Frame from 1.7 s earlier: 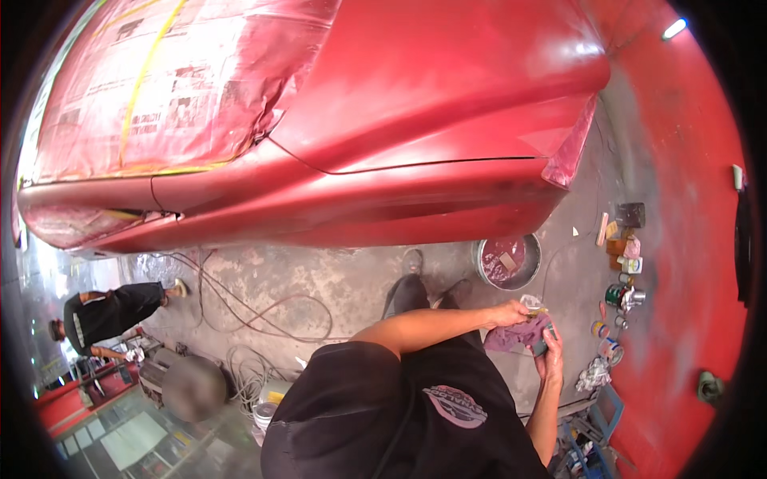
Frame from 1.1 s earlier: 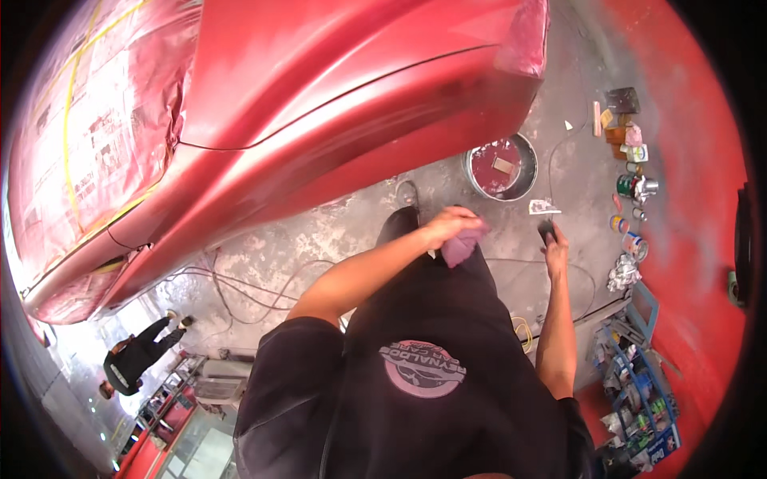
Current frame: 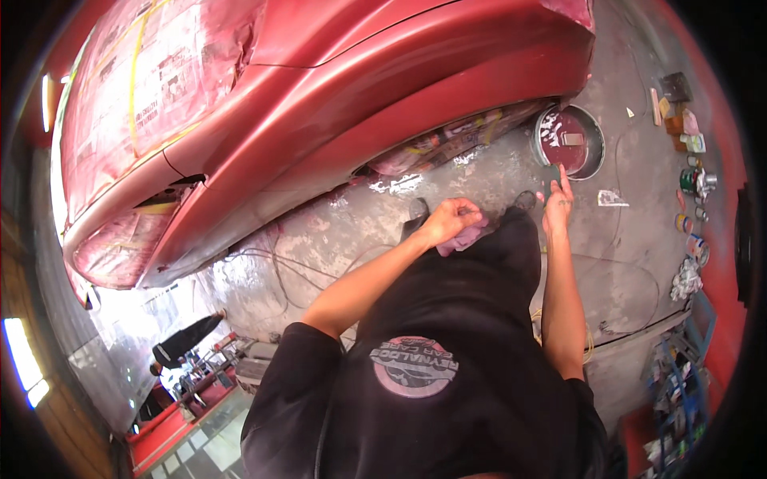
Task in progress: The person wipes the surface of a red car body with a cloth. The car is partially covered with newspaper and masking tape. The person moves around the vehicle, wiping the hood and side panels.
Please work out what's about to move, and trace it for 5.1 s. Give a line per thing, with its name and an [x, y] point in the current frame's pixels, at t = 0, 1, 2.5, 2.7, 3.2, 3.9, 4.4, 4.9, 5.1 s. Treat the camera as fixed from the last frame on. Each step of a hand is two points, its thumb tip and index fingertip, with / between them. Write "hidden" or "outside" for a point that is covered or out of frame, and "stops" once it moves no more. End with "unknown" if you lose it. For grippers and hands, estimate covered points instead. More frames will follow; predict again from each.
purple wiping cloth: [463, 236] [330, 249] [266, 258] [268, 250] [267, 254] [280, 251] [301, 253] [309, 246] [315, 246]
yellow sanding block wrapped in gray sandpaper: [551, 182] [493, 169] [277, 170] [334, 123] [328, 141] [410, 105] [450, 81] [499, 61] [514, 59]
left hand: [480, 216]/[477, 214] [332, 249]/[332, 247] [271, 255]/[272, 254] [271, 249]/[273, 250] [272, 250]/[273, 250] [283, 249]/[285, 247] [301, 252]/[303, 250] [308, 246]/[309, 243] [312, 247]/[313, 243]
right hand: [549, 181]/[556, 167] [495, 160]/[508, 151] [277, 168]/[294, 155] [312, 140]/[332, 125] [315, 150]/[333, 138] [395, 120]/[412, 104] [443, 99]/[454, 73] [489, 79]/[506, 60] [497, 68]/[515, 53]

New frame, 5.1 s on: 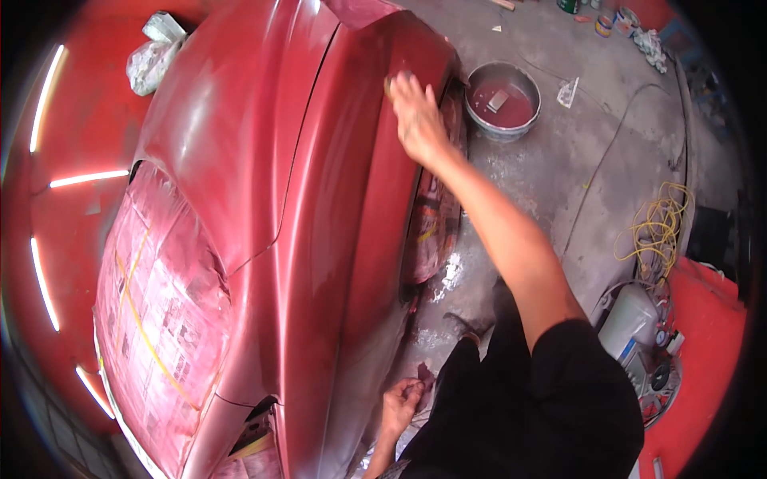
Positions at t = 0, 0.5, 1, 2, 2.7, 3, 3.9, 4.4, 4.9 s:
purple wiping cloth: [423, 383] [422, 372] [370, 365] [389, 133] [386, 242] [385, 275] [395, 325] [399, 308] [389, 299]
yellow sanding block wrapped in gray sandpaper: [394, 89] [384, 158] [384, 255] [575, 333] [585, 333] [567, 346] [554, 373] [538, 398] [530, 417]
left hand: [421, 386]/[419, 382] [417, 376]/[415, 373] [372, 384]/[369, 376] [399, 184]/[401, 140] [435, 127]/[452, 104] [383, 311]/[394, 288] [383, 346]/[390, 331] [387, 334]/[395, 317] [393, 315]/[397, 299]
right hand: [394, 108]/[389, 84] [394, 169]/[383, 143] [404, 267]/[391, 251] [582, 330]/[581, 323] [592, 331]/[591, 324] [576, 345]/[576, 337] [563, 373]/[564, 364] [547, 401]/[549, 393] [537, 418]/[538, 412]

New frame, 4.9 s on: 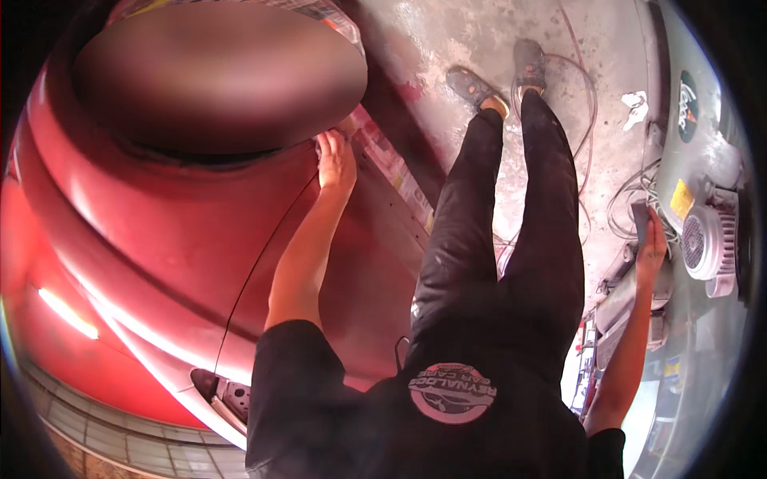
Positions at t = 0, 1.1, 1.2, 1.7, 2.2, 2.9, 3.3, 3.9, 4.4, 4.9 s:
purple wiping cloth: [326, 143] [298, 147] [307, 133] [418, 261] [143, 315] [43, 169] [70, 217] [64, 202] hidden [72, 243]
yellow sanding block wrapped in gray sandpaper: [640, 220] [658, 186] [663, 189] [664, 191] hidden hidden hidden hidden hidden [28, 195]
left hand: [347, 155]/[338, 134] [313, 177]/[300, 151] [332, 174]/[321, 149] [408, 274]/[403, 252] [166, 321]/[146, 330] [48, 171]/[44, 179] [75, 218]/[75, 224] [63, 193]/[67, 202] unknown
right hand: [652, 222]/[650, 208] [670, 185]/[663, 168] [674, 185]/[667, 169] [660, 176]/[655, 165] unknown

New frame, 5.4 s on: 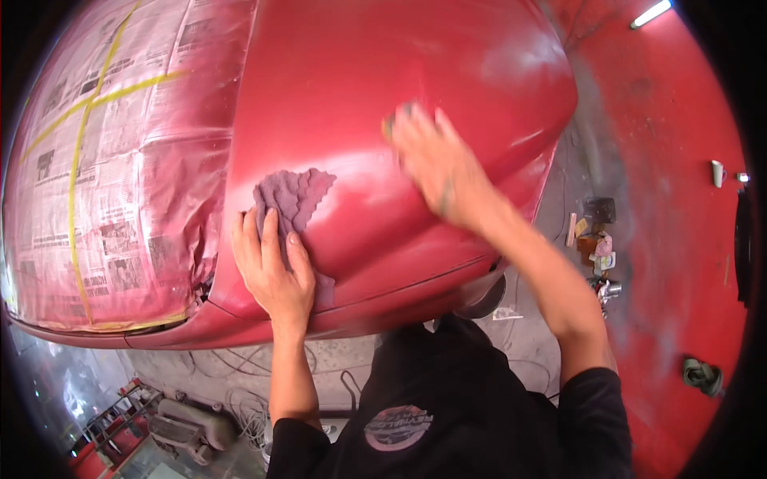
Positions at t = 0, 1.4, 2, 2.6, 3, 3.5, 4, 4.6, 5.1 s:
purple wiping cloth: [291, 204] [305, 109] [433, 165] [310, 138] [314, 47] [312, 42] [303, 46] [334, 30] [331, 33]
yellow sanding block wrapped in gray sandpaper: [399, 126] [455, 231] [560, 292] [568, 177] [438, 12] [387, 6] [347, 6] outside outside
left hand: [293, 234]/[274, 209] [333, 127]/[299, 98] [430, 178]/[443, 161] [321, 148]/[305, 118] [319, 54]/[311, 32] [317, 53]/[309, 29] [310, 61]/[303, 38] [326, 50]/[321, 28] [327, 56]/[323, 33]
right hand: [412, 168]/[398, 132] [464, 265]/[467, 231] [573, 289]/[571, 277] [586, 175]/[577, 152] [442, 18]/[441, 4] outside [346, 25]/[339, 3] outside outside

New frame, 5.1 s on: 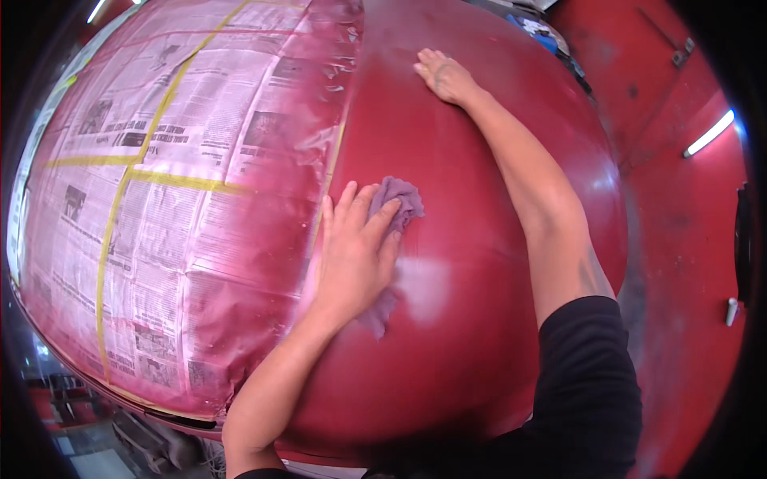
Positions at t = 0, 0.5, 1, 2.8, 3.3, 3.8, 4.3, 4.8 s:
purple wiping cloth: [397, 206] [367, 212] [360, 213] [382, 206] [403, 205] [374, 210] [376, 208] [417, 201]
yellow sanding block wrapped in gray sandpaper: [428, 78] [406, 89] [385, 101] hidden hidden hidden hidden hidden
left hand: [388, 237]/[388, 203] [365, 247]/[366, 214] [363, 244]/[367, 212] [376, 244]/[380, 209] [391, 247]/[398, 214] [371, 245]/[376, 214] [372, 245]/[378, 211] [386, 241]/[393, 208]
right hand: [413, 77]/[413, 63] [381, 101]/[376, 82] [384, 110]/[376, 91] [357, 83]/[351, 67] [363, 49]/[361, 38] [343, 64]/[340, 51] [343, 66]/[336, 53] [360, 50]/[357, 38]

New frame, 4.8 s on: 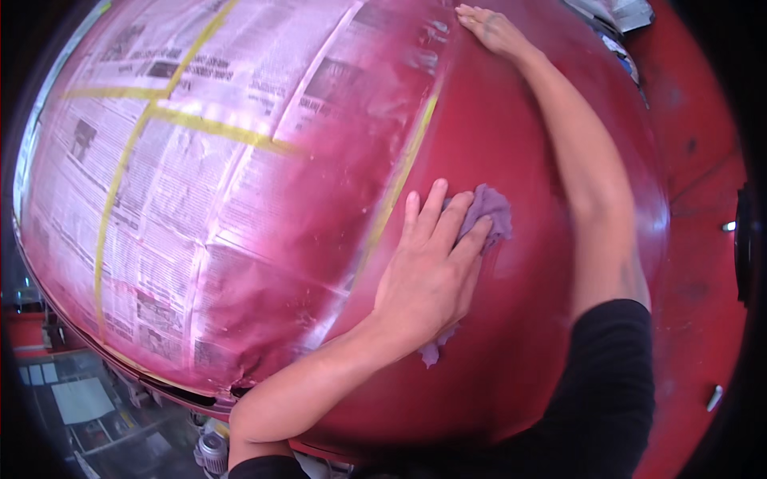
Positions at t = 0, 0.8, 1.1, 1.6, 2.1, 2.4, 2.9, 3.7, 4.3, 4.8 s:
purple wiping cloth: [487, 217] [410, 96] [418, 50] [478, 97] [580, 284] [407, 77] [540, 278] [591, 319] [499, 275] [554, 377]
yellow sanding block wrapped in gray sandpaper: hidden [623, 129] [666, 336] [666, 324] [655, 333] [616, 372] [628, 355] [568, 427] [516, 458] outside
left hand: [443, 253]/[459, 218] [416, 71]/[401, 56] [440, 22]/[426, 10] [489, 83]/[496, 74] [592, 274]/[603, 273] [439, 62]/[445, 47] [562, 265]/[578, 252] [608, 313]/[615, 315] [521, 273]/[526, 237] [534, 397]/[551, 389]
right hand: [429, 27]/[425, 14] [651, 153]/[631, 120] [678, 355]/[677, 327] [675, 340]/[674, 322] [658, 354]/[663, 345] [623, 386]/[626, 381] [636, 367]/[634, 358] [573, 435]/[572, 432] [524, 462]/[519, 458] outside

